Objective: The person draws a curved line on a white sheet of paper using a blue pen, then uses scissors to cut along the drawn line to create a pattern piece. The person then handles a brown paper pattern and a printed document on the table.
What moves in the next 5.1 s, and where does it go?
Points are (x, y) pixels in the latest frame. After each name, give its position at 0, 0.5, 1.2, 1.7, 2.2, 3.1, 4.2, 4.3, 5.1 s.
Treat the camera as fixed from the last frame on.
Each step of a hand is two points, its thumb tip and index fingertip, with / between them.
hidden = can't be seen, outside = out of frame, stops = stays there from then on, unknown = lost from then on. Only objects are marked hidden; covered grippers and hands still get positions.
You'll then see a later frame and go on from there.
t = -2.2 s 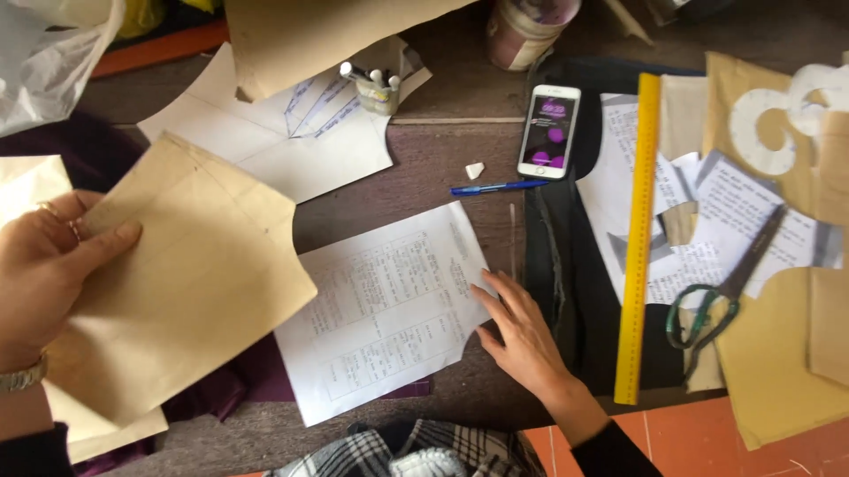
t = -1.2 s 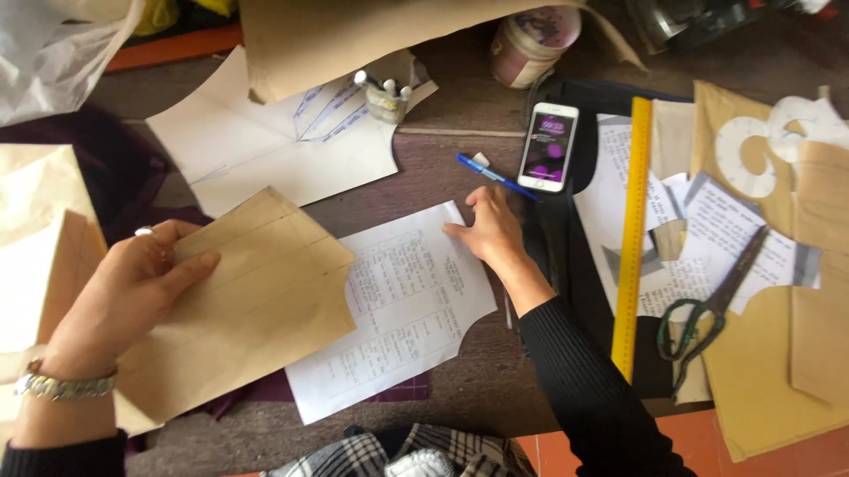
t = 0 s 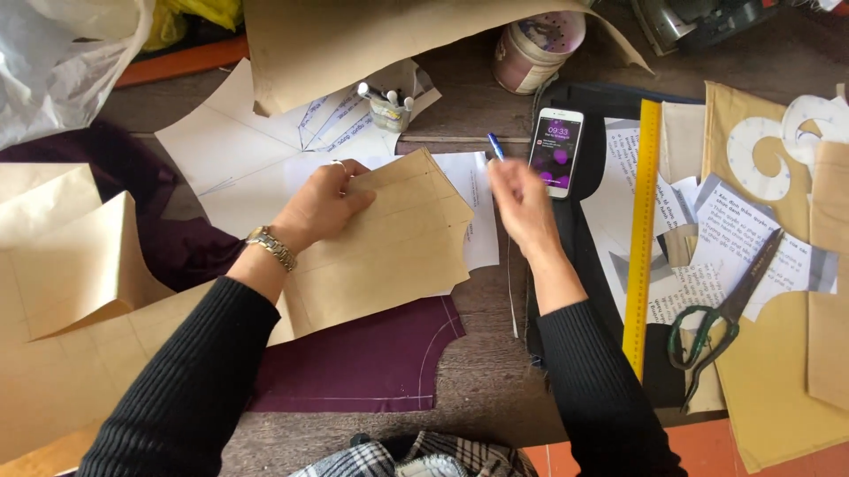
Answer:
long brown paper pattern piece: (352, 258) (331, 246) (347, 241) (356, 245) (343, 248) (340, 250) (341, 246) (346, 246) (351, 242)
left hand: (368, 198)/(371, 179) (370, 321)/(386, 279) (246, 287)/(264, 243) (352, 244)/(335, 207) (344, 230)/(328, 219) (342, 232)/(327, 229) (343, 226)/(334, 218) stops
right hand: (488, 171)/(490, 172) (463, 190)/(468, 201) (477, 205)/(491, 223) (475, 213)/(484, 211) (470, 218)/(479, 220) (473, 214)/(480, 218) stops

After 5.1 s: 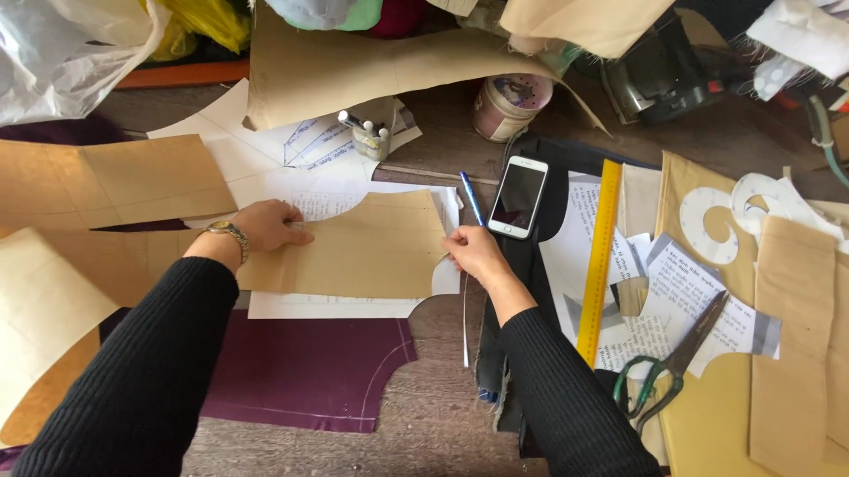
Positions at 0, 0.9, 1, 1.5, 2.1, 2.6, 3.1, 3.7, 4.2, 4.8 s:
long brown paper pattern piece: (316, 258) (301, 258) (301, 257) (304, 257) (304, 259) (306, 259) (260, 251) (139, 257) (143, 256) (144, 249)
white printed sheet with curved cutout: (332, 205) (332, 205) (332, 205) (332, 205) (332, 205) (332, 205) (332, 205) (353, 252) (353, 251) (424, 209)
left hand: (310, 239)/(300, 231) (310, 238)/(301, 229) (309, 237)/(302, 227) (309, 238)/(302, 229) (310, 237)/(301, 230) (310, 238)/(300, 231) (253, 243)/(253, 230) (103, 259)/(97, 272) stops
right hand: (441, 242)/(446, 249) (436, 244)/(447, 249) (437, 242)/(447, 249) (437, 244)/(447, 251) (437, 245)/(447, 251) (441, 234)/(447, 249) (462, 284)/(470, 280) (446, 269)/(464, 268) (436, 266)/(464, 265) (528, 210)/(539, 196)

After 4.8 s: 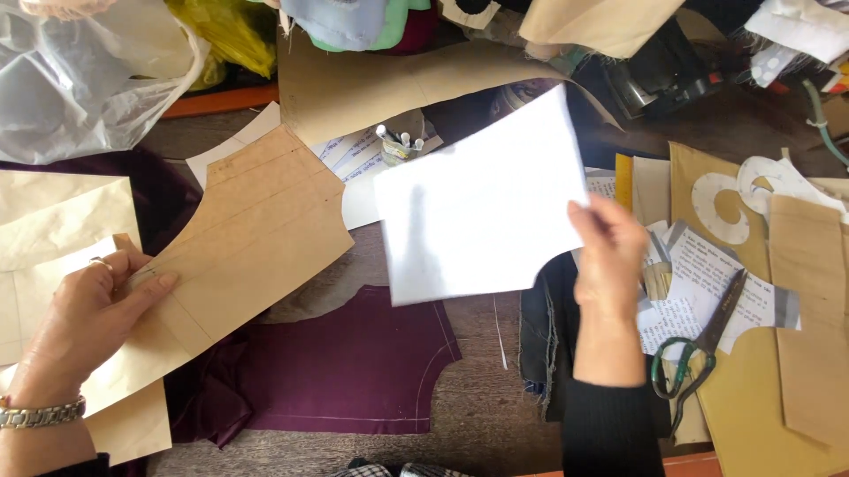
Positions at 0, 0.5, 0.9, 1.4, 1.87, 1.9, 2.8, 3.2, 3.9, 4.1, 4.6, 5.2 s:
long brown paper pattern piece: (206, 272) (193, 278) (201, 279) (212, 274) (200, 275) (200, 274) (188, 260) (174, 259) (128, 252) (117, 247) (143, 254) (157, 256)
white printed sheet with curved cutout: (480, 212) (498, 202) (435, 234) (428, 266) (420, 261) (421, 258) (499, 286) (491, 274) (417, 257) (413, 271) (406, 284) (404, 282)
left hand: (170, 279)/(162, 295) (160, 284)/(158, 290) (166, 285)/(156, 300) (163, 286)/(170, 279) (153, 290)/(152, 295) (151, 291)/(151, 293) (131, 285)/(117, 284) (119, 290)/(105, 290) (54, 287)/(42, 282) (38, 287)/(30, 282) (67, 290)/(50, 287) (86, 285)/(70, 283)
right hand: (572, 207)/(579, 193) (530, 294)/(530, 283) (425, 325)/(419, 331) (470, 192)/(466, 172) (451, 177)/(451, 174) (452, 175)/(453, 170) (576, 294)/(578, 294) (598, 260)/(596, 266) (536, 251)/(539, 246) (517, 260)/(517, 255) (505, 269)/(503, 266) (502, 265)/(501, 263)

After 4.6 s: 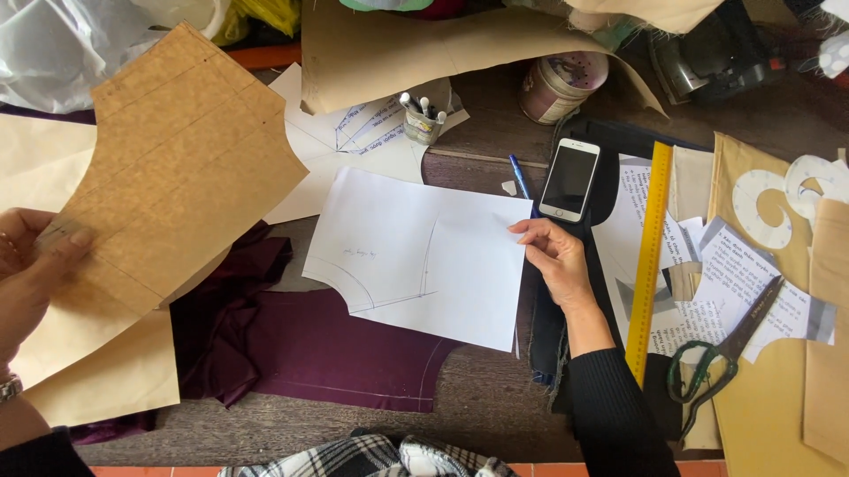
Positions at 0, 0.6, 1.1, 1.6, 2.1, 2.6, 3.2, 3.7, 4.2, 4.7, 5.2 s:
long brown paper pattern piece: (159, 205) (173, 208) (181, 212) (184, 219) (185, 219) (184, 220) (183, 218) (188, 209) (246, 227) (373, 253) (376, 261)
white printed sheet with curved cutout: (421, 256) (418, 254) (410, 246) (405, 248) (404, 249) (406, 252) (451, 180) (415, 254) (421, 254) (416, 308) (420, 311)
left hand: (85, 234)/(68, 231) (103, 231)/(88, 228) (114, 233)/(103, 230) (122, 235)/(116, 236) (121, 235)/(114, 236) (122, 237)/(112, 236) (118, 237)/(110, 235) (122, 231)/(113, 227) (197, 234)/(197, 231) (375, 226)/(368, 232) (376, 238)/(364, 240)
right hand: (524, 249)/(522, 245) (521, 245)/(521, 242) (515, 238)/(510, 239) (516, 240)/(515, 220) (513, 255)/(498, 237) (506, 254)/(497, 238) (535, 243)/(537, 241) (508, 258)/(505, 263) (508, 255)/(502, 263) (515, 256)/(511, 260) (515, 254)/(510, 259)

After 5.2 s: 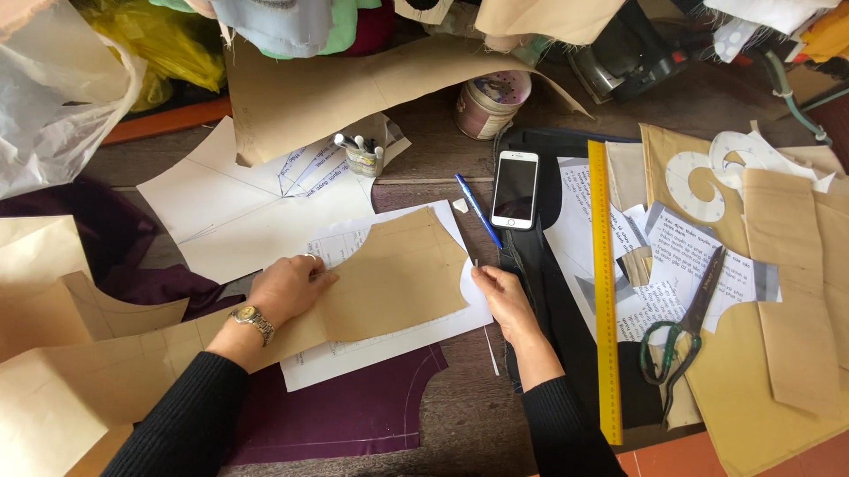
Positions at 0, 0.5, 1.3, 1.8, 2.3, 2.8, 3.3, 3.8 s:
right hand: (476, 269)/(473, 274) (486, 265)/(480, 269) (472, 283)/(466, 279) (469, 290)/(455, 278) (468, 289)/(455, 277) (510, 281)/(506, 264) (503, 290)/(498, 279) (563, 296)/(563, 286)

